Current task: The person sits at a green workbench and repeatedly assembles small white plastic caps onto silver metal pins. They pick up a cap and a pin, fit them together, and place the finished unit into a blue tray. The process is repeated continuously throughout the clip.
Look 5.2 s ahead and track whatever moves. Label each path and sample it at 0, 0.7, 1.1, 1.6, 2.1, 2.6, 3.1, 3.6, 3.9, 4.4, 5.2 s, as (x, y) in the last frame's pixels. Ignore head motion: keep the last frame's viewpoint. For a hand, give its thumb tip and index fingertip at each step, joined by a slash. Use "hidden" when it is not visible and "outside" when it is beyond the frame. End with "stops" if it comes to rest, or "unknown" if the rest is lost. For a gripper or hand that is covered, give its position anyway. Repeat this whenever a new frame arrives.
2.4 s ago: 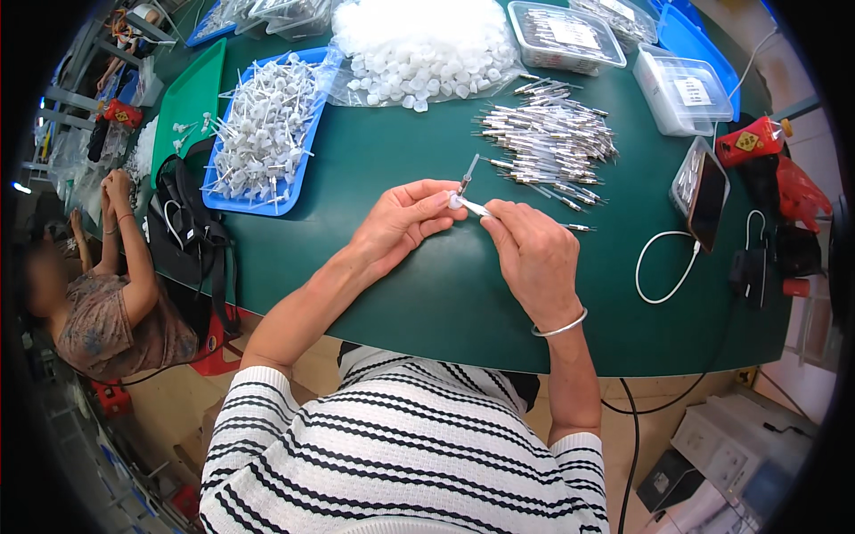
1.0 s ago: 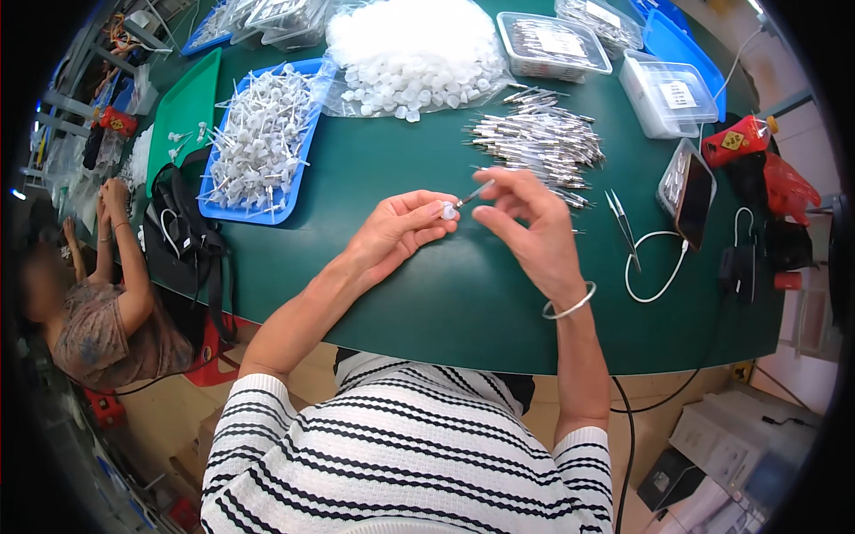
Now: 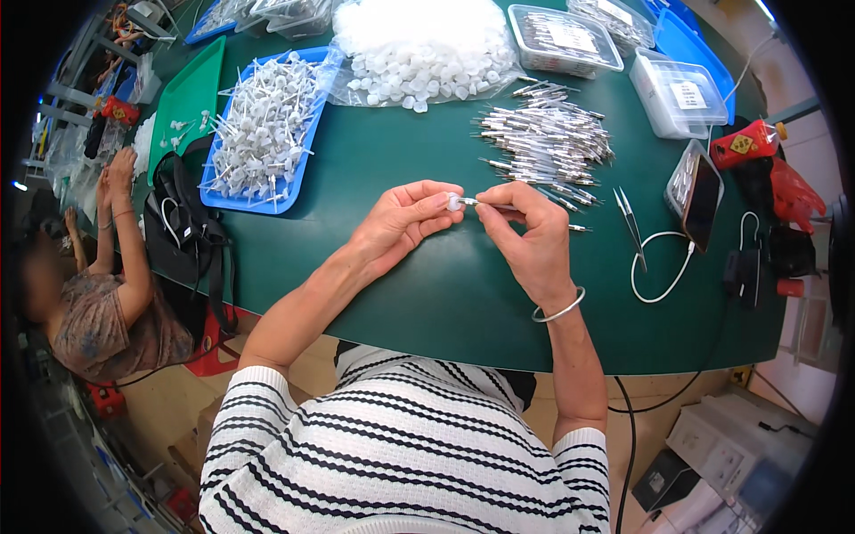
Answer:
white plastic cap: (454, 202) (458, 203) (459, 201) (459, 201) (458, 199) (461, 208) (462, 212) (471, 212) (476, 209) (469, 215) (464, 223)
silver metal pin: (484, 203) (473, 207) (473, 206) (473, 205) (470, 206) (471, 214) (472, 216) (478, 215) (482, 214) (489, 212) (485, 221)
left hand: (443, 196)/(456, 192) (449, 206)/(456, 191) (453, 214)/(459, 188) (454, 214)/(460, 185) (453, 212)/(457, 184) (454, 217)/(460, 195) (455, 222)/(461, 200) (463, 226)/(471, 203) (462, 229)/(465, 189) (451, 213)/(460, 206) (443, 228)/(450, 220)
right hand: (484, 208)/(484, 200) (478, 212)/(480, 208) (481, 213)/(484, 210) (479, 212)/(484, 208) (476, 214)/(482, 207) (477, 220)/(482, 219) (472, 218)/(474, 219) (481, 220)/(477, 220) (481, 216)/(485, 205) (474, 221)/(481, 210) (472, 231)/(477, 216)

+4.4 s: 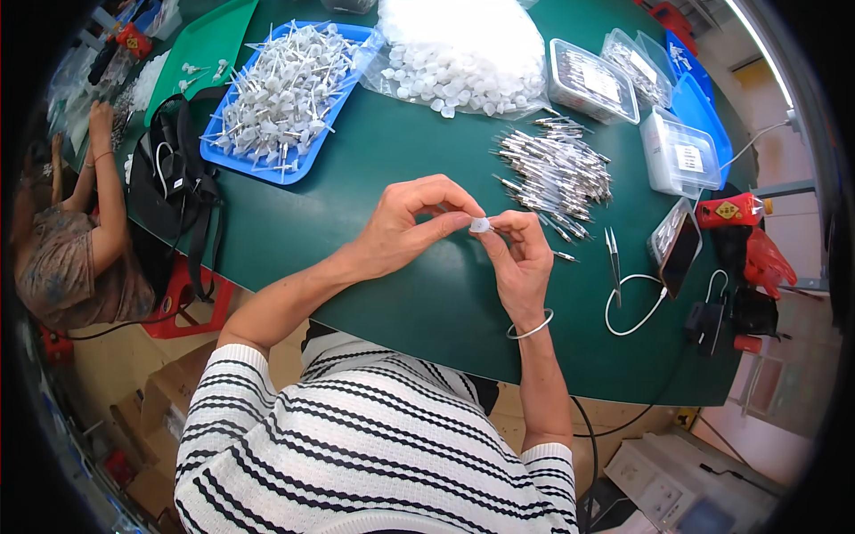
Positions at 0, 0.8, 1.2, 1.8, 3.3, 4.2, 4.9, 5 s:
silver metal pin: (562, 255) (562, 255) (562, 255) (562, 255) (557, 251) (548, 202) (507, 210) (508, 208)
white plastic cap: hidden hidden hidden hidden hidden (438, 107) (476, 200) (476, 201)
left hand: (464, 221)/(475, 216) (453, 234)/(461, 228) (456, 233)/(458, 229) (462, 224)/(455, 231) (270, 93)/(255, 93) (432, 113)/(433, 102) (466, 199)/(475, 192) (465, 192)/(476, 190)
right hand: (482, 232)/(490, 223) (476, 241)/(484, 229) (474, 242)/(480, 231) (479, 241)/(487, 230) (570, 254)/(570, 246) (543, 206)/(544, 195) (509, 211)/(503, 205) (509, 212)/(505, 205)

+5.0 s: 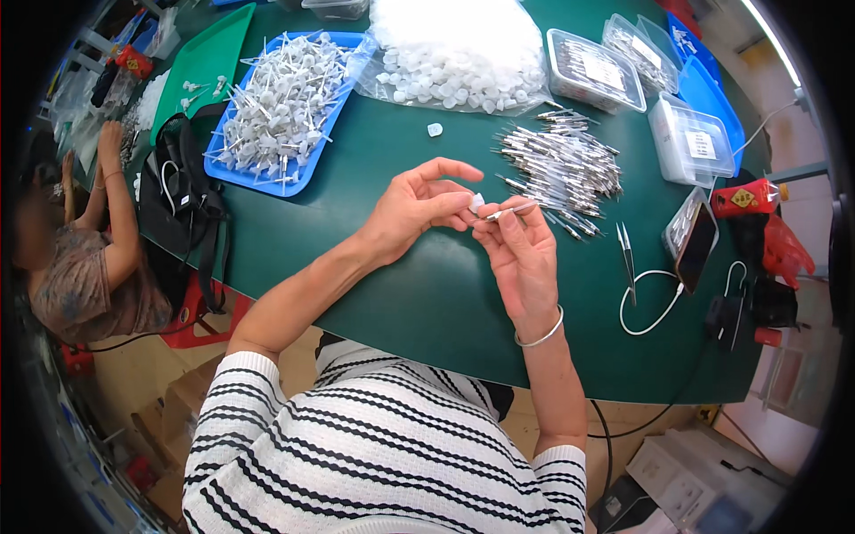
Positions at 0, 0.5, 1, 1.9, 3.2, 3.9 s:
silver metal pin: (509, 210) (519, 212) (528, 213) (524, 216) (522, 220) (516, 221)
white plastic cap: (477, 203) (472, 211) (479, 215) (479, 219) (476, 221) (474, 223)
left hand: (464, 195)/(477, 192) (462, 198)/(479, 199) (469, 209)/(486, 204) (470, 208)/(487, 209) stops
right hand: (511, 214)/(506, 206) (508, 214)/(515, 207) (512, 213)/(523, 206) (502, 216)/(514, 212) (494, 220)/(507, 215) (490, 222)/(503, 217)

